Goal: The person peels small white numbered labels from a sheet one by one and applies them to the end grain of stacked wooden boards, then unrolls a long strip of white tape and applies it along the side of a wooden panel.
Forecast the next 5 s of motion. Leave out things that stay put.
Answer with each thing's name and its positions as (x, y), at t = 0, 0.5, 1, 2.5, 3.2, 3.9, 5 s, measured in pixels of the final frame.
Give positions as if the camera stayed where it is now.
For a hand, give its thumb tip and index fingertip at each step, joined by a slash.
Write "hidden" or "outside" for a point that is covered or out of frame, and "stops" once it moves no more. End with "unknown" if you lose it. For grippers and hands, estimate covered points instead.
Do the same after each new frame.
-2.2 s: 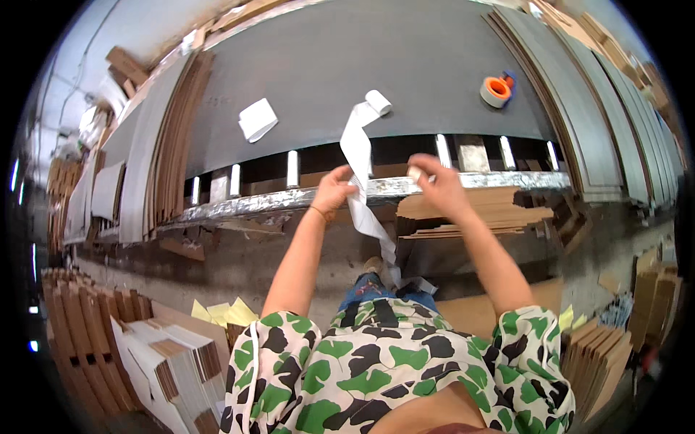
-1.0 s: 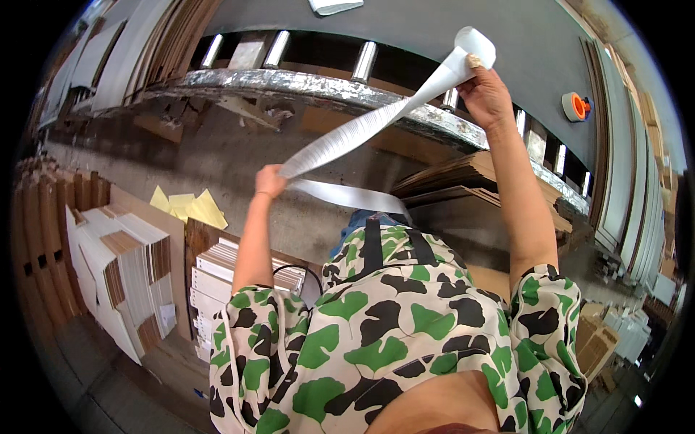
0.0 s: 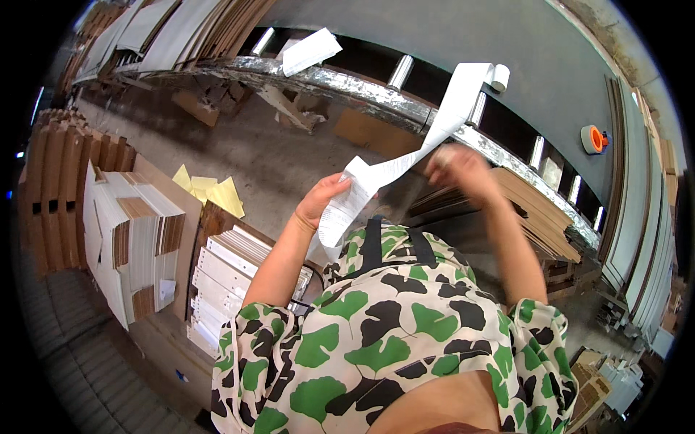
long white label strip with rolled end: (389, 171) (397, 181) (379, 190) (462, 146) (507, 157) (444, 111) (456, 159)
grey wood-grain panel: hidden hidden hidden hidden hidden (511, 251) (486, 237)
small white label: hidden hidden hidden hidden (503, 169) (532, 246) (526, 248)
left hand: (348, 179)/(365, 178) (353, 224)/(370, 217) (305, 194)/(324, 181) (463, 174)/(482, 128) (503, 144)/(516, 167) (439, 139)/(448, 125) (464, 192)/(449, 190)
right hand: (438, 153)/(434, 167) (371, 183)/(350, 195) (401, 183)/(405, 186) (468, 125)/(462, 120) (510, 187)/(519, 175) (536, 256)/(538, 256) (529, 256)/(540, 260)

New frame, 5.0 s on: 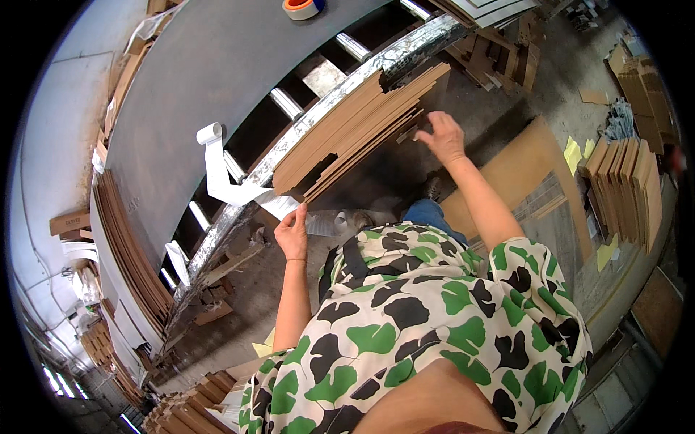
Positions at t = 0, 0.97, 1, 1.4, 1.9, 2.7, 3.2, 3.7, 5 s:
long white label strip with rolled end: (271, 203) (273, 195) (274, 195) (272, 237) (291, 245) (296, 241) (272, 206) (272, 211) (287, 243)
grey wood-grain panel: (375, 179) (392, 193) (395, 193) (401, 266) (419, 280) stops
grey wood-grain panel: hidden (363, 190) (363, 190) (363, 190) (363, 190) (363, 190) (369, 193) (369, 188) (394, 289)
small white label: hidden hidden hidden hidden hidden (316, 259) (400, 151) (397, 134) hidden
left hand: (303, 205)/(303, 212) (303, 204)/(308, 205) (303, 203)/(308, 204) (302, 260)/(288, 235) (316, 270)/(308, 244) (312, 263)/(322, 245) (305, 202)/(303, 203) (303, 202)/(303, 205) (321, 262)/(317, 237)
right hand: (421, 132)/(430, 119) (445, 164)/(436, 155) (447, 169)/(439, 161) (423, 258)/(409, 217) (326, 258)/(325, 254) (335, 257)/(327, 256) (409, 151)/(411, 147) (416, 124)/(421, 118) (335, 253)/(326, 244)

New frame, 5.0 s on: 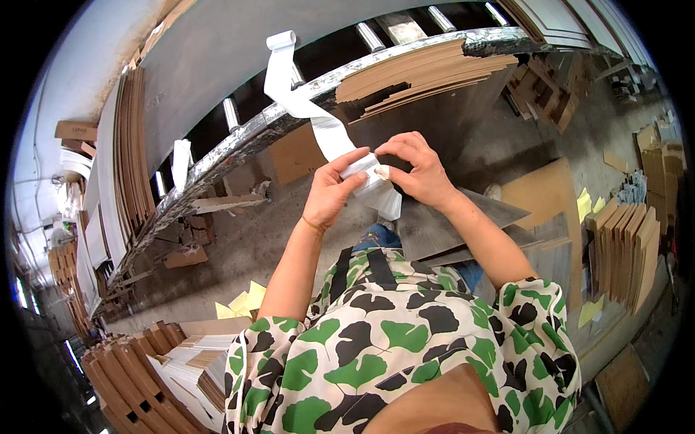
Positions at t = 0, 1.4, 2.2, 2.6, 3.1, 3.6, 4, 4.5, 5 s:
long white label strip with rolled end: (337, 143) (319, 132) (329, 143) (327, 147) (308, 142) (323, 128) (330, 130) (341, 128) (342, 137)
grey wood-grain panel: (440, 122) (438, 144) (433, 234) (433, 234) hidden hidden hidden hidden hidden
grey wood-grain panel: hidden hidden (429, 121) (429, 121) (429, 121) (426, 135) (449, 157) (444, 226) (444, 226)
small white label: (367, 168) (462, 115) hidden hidden hidden hidden hidden hidden hidden
small white label: hidden hidden hidden (359, 168) (412, 130) (461, 100) hidden hidden hidden
left hand: (366, 177)/(369, 151) (369, 143)/(357, 145) (353, 172)/(351, 141) (357, 179)/(366, 157) (342, 136)/(346, 140) (365, 117)/(364, 136) (397, 171)/(380, 150) (368, 154)/(365, 125) (376, 171)/(383, 152)
right hand: (386, 169)/(383, 153) (510, 103)/(516, 101) (378, 179)/(379, 179) (382, 172)/(373, 158) (424, 134)/(424, 132) (470, 98)/(477, 95) (508, 97)/(510, 95) (386, 190)/(378, 172) (394, 167)/(391, 153)

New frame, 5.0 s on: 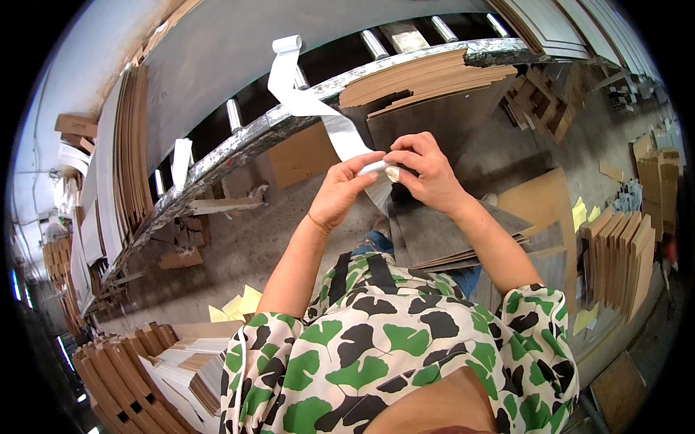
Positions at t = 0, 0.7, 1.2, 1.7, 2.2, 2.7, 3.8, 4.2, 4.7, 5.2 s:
long white label strip with rolled end: (345, 141) (324, 134) (328, 132) (340, 130) (340, 137) (326, 141) (322, 135) (324, 138) (336, 130) (337, 137)
grey wood-grain panel: (434, 122) (425, 145) (436, 146) (440, 229) (440, 229) (440, 229) (440, 229) (440, 229) hidden hidden
grey wood-grain panel: hidden hidden hidden (430, 120) (430, 120) (430, 120) (426, 139) (434, 138) (442, 227) (442, 227)
small white label: (376, 167) (460, 108) (479, 118) hidden hidden hidden hidden hidden hidden hidden
small white label: hidden hidden hidden hidden hidden hidden (462, 102) (477, 111) hidden hidden
left hand: (377, 176)/(385, 157) (369, 116)/(367, 143) (386, 142)/(382, 147) (375, 152)/(376, 131) (364, 164)/(370, 144) (338, 145)/(361, 148) (369, 118)/(365, 132) (380, 131)/(368, 129) (371, 156)/(370, 128) (370, 161)/(378, 144)
right hand: (396, 172)/(393, 158) (470, 111)/(474, 109) (513, 99)/(516, 98) (420, 192)/(416, 157) (385, 171)/(385, 170) (388, 165)/(384, 146) (470, 103)/(476, 99) (488, 100)/(490, 92) (414, 182)/(409, 143) (401, 160)/(401, 149)

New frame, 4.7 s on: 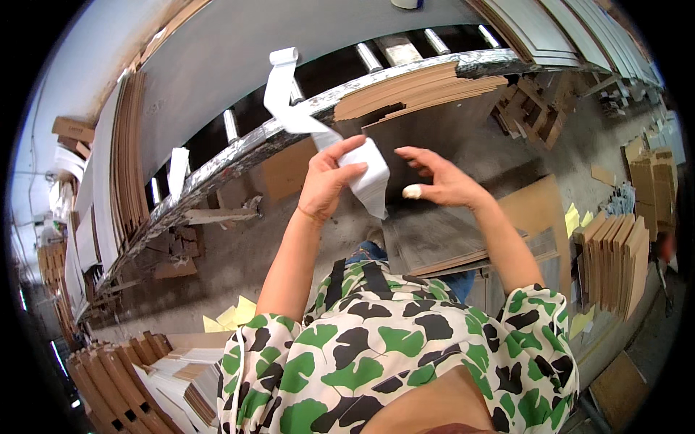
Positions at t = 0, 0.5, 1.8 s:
grey wood-grain panel: (424, 130) (424, 130) (431, 146)
left hand: (365, 167)/(364, 140) (364, 172)/(371, 156) (372, 137)/(364, 150)
right hand: (407, 192)/(402, 154) (394, 170)/(393, 160) (494, 107)/(502, 109)

